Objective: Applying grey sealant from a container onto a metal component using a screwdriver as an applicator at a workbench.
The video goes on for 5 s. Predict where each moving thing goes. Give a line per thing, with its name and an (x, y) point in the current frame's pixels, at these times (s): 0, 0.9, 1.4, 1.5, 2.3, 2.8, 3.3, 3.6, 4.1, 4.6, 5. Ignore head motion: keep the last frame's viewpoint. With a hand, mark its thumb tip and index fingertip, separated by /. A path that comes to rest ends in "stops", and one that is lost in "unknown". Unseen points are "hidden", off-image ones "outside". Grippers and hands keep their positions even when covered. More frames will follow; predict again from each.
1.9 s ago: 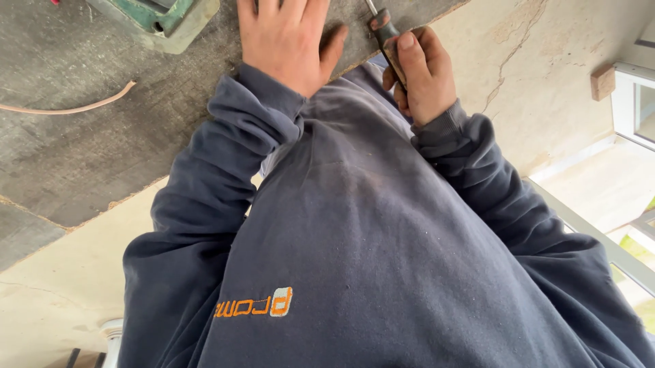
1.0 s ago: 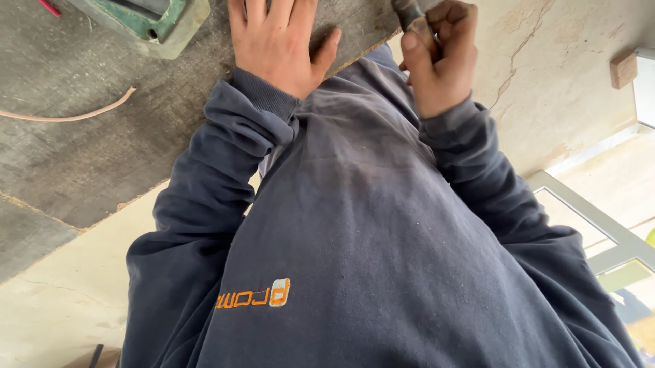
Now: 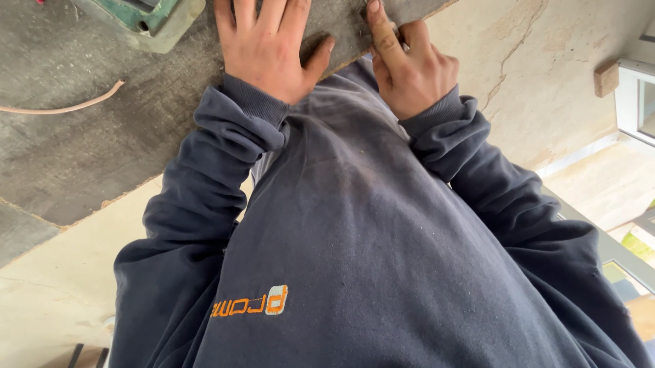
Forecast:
black-handled screwdriver: (372, 17) (384, 0) (379, 17) (376, 23) (382, 24) (382, 36) (385, 36) (388, 34) (383, 42) (398, 65) (388, 33)
left hand: (317, 49)/outside (315, 49)/outside (312, 54)/outside (312, 53)/outside (309, 61)/outside stops
right hand: (383, 51)/(373, 8) (383, 30)/outside (375, 44)/(398, 16) (373, 49)/(392, 20) (388, 44)/(397, 11) (386, 62)/(396, 14) (398, 52)/(391, 40) (411, 38)/(385, 51) (405, 35)/(382, 78) (418, 63)/(394, 87) (378, 51)/(409, 18)

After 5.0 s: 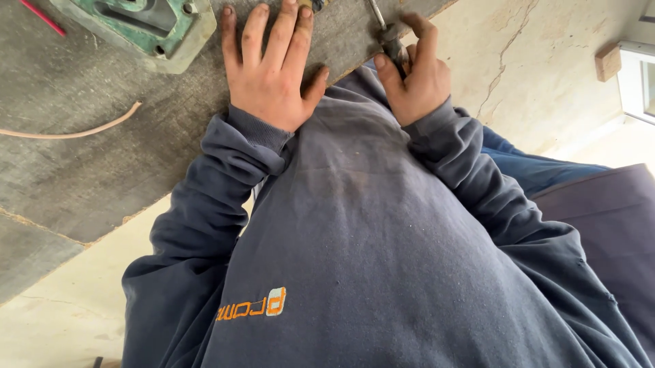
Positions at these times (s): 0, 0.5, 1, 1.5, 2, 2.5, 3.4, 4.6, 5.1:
black-handled screwdriver: (390, 38) (393, 52) (390, 36) (403, 50) (381, 27) (401, 52) (376, 37) (398, 48) (403, 31)
right hand: (380, 56)/(410, 22) (389, 75)/(409, 23) (390, 56)/(408, 9) (399, 70)/(413, 26) (380, 63)/(386, 17) (392, 80)/(407, 34) (387, 54)/(392, 37) (406, 59)/(415, 56) (397, 60)/(423, 15)

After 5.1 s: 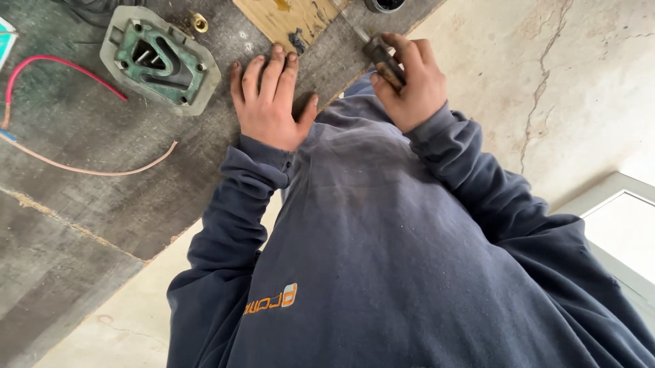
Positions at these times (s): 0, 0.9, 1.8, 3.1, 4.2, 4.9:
black-handled screwdriver: (377, 51) (381, 68) (371, 69) (385, 67) (384, 65) (392, 75)
left hand: (313, 97)/(292, 58) (314, 100)/(293, 62) (311, 101)/(295, 61) (305, 115)/(297, 78) stops
right hand: (378, 77)/(390, 35) (393, 77)/(384, 74) (374, 69)/(376, 88) (380, 78)/(393, 74) (381, 85)/(398, 63) (392, 84)/(410, 86)

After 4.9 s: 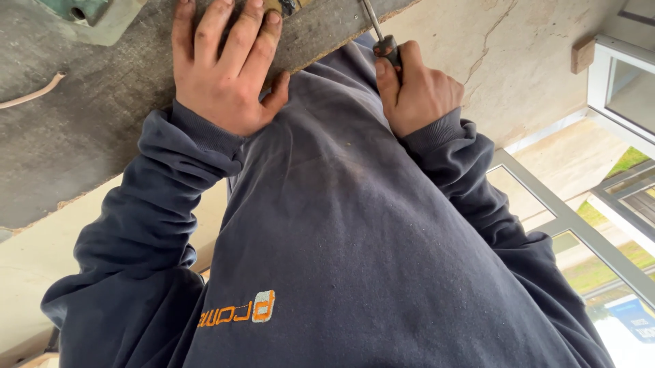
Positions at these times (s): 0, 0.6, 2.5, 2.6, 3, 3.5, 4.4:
black-handled screwdriver: (385, 47) (476, 65) outside outside outside outside (418, 23)
red jar of grey sealant: hidden hidden hidden hidden outside outside (221, 71)
right hand: (383, 60)/(400, 65) (451, 81)/(472, 58) outside outside outside outside (410, 54)/outside

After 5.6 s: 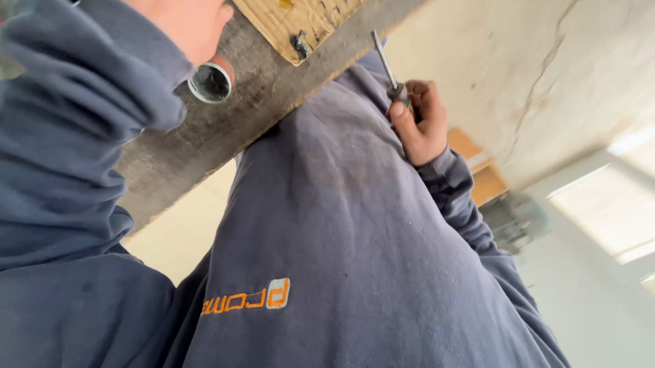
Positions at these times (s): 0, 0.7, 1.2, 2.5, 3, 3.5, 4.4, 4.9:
black-handled screwdriver: (398, 93) (387, 89) (400, 95) (399, 81) (401, 58) (418, 96) (394, 69) (411, 83)
stained cardboard sheet: (297, 20) (303, 45) (303, 37) (315, 61) stops
left hand: (228, 15)/(211, 10) (236, 24)/(234, 11) (247, 49)/(259, 16) (252, 34)/(250, 21) (254, 32)/(251, 22) (259, 36)/(259, 29) (262, 39)/(260, 29) (259, 37)/(244, 54)
right hand: (396, 103)/(402, 89) (382, 96)/(383, 94) (399, 105)/(402, 93) (395, 80)/(397, 85) (397, 67)/(400, 60) (404, 91)/(420, 83) (386, 75)/(399, 52) (409, 91)/(411, 78)

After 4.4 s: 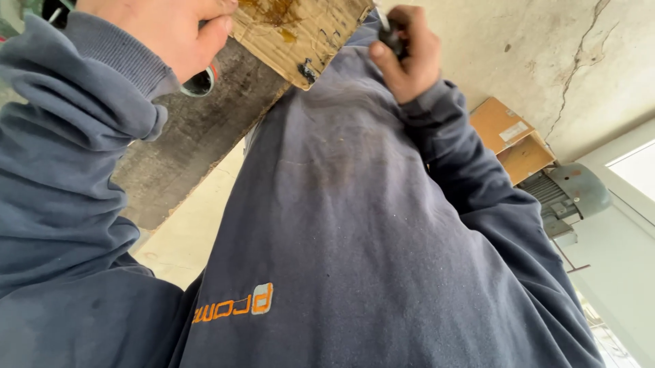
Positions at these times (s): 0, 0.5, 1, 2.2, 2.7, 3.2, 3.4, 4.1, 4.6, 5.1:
black-handled screwdriver: (389, 36) (412, 50) (425, 72) (335, 134) (256, 122) (222, 127) (220, 120) (242, 121) (259, 121) (275, 129)
red jar of grey sealant: (202, 80) (202, 80) (202, 80) (203, 105) (208, 95) (211, 107) (211, 107) (215, 116) (219, 115) (222, 113)
left hand: (232, 20)/(233, 10) (231, 19)/(223, 39) (227, 19)/(217, 24) (220, 106)/(177, 89) (228, 102)/(196, 72) (227, 120)/(210, 86) (226, 117)/(210, 86) (227, 120)/(210, 96) (227, 118)/(211, 95) (233, 114)/(216, 91)
right hand: (379, 43)/(394, 15) (410, 59)/(413, 44) (412, 75)/(424, 57) (329, 146)/(343, 116) (272, 133)/(264, 119) (251, 127)/(219, 122) (244, 124)/(219, 116) (261, 125)/(247, 118) (276, 130)/(271, 121) (281, 139)/(278, 122)

